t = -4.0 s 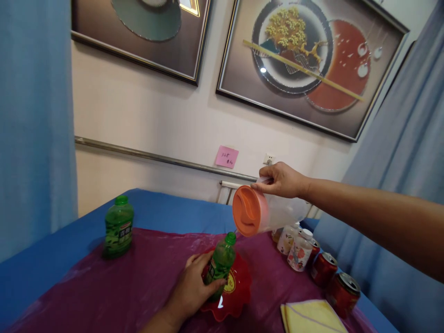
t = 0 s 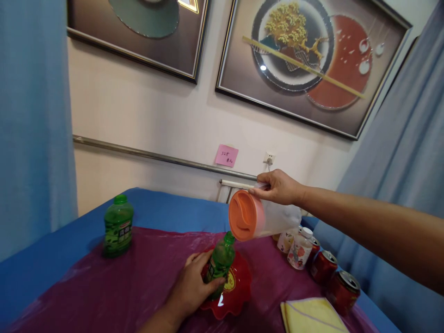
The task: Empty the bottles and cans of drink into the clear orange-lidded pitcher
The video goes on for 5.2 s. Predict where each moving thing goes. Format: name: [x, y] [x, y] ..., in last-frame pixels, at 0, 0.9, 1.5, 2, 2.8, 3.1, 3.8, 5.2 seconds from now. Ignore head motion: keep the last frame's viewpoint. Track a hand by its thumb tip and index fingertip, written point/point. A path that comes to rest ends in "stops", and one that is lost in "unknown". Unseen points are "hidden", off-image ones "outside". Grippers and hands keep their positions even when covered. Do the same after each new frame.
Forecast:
clear pitcher with orange lid: [264, 216] [264, 215] [263, 215] [263, 219] [267, 237] stops
green plastic tea bottle: [220, 265] [221, 266] [220, 266] [220, 266] [220, 262] [219, 260] [220, 256] [314, 260]
left hand: [221, 280]/[218, 250] [221, 279]/[217, 251] [221, 279]/[218, 250] [221, 280]/[218, 251] [221, 274]/[216, 249] [220, 271]/[215, 248] [224, 269]/[216, 250] [216, 263]/[215, 246]
right hand: [250, 192]/[269, 191] [248, 192]/[268, 190] [248, 192]/[268, 191] [250, 195]/[270, 193] [290, 218]/[292, 233] unknown

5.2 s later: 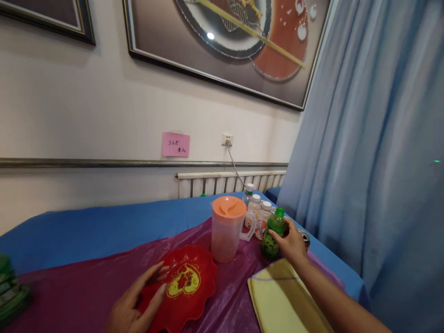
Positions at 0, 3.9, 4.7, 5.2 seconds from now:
green plastic tea bottle: [8, 290] [118, 240] [167, 255] [175, 258]
left hand: [162, 288]/[161, 266] [139, 244]/[123, 235] [171, 266]/[161, 252] [178, 269]/[171, 251]
right hand: [270, 229]/[281, 218] [256, 311]/[248, 310] [252, 216]/[257, 212] [247, 207]/[248, 220]

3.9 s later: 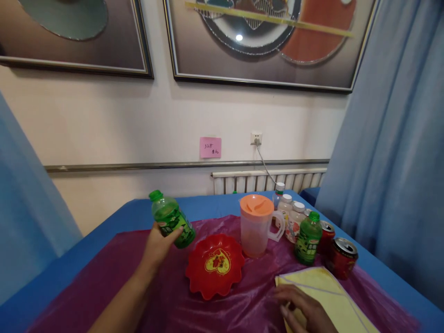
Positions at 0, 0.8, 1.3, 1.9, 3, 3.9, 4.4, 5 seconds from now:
clear pitcher with orange lid: [256, 226] [256, 226] [253, 225] [253, 197] [238, 193] stops
green plastic tea bottle: [172, 220] [203, 237] [209, 241] [211, 244] stops
left hand: [184, 225]/[175, 217] [207, 246]/[200, 233] [212, 249]/[207, 234] [213, 253]/[207, 235] [213, 258]/[208, 238] stops
right hand: [281, 303]/[273, 300] [279, 213]/[286, 210] [273, 203]/[275, 217] [257, 159]/[273, 171] [225, 170]/[244, 169] [224, 173]/[242, 171] stops

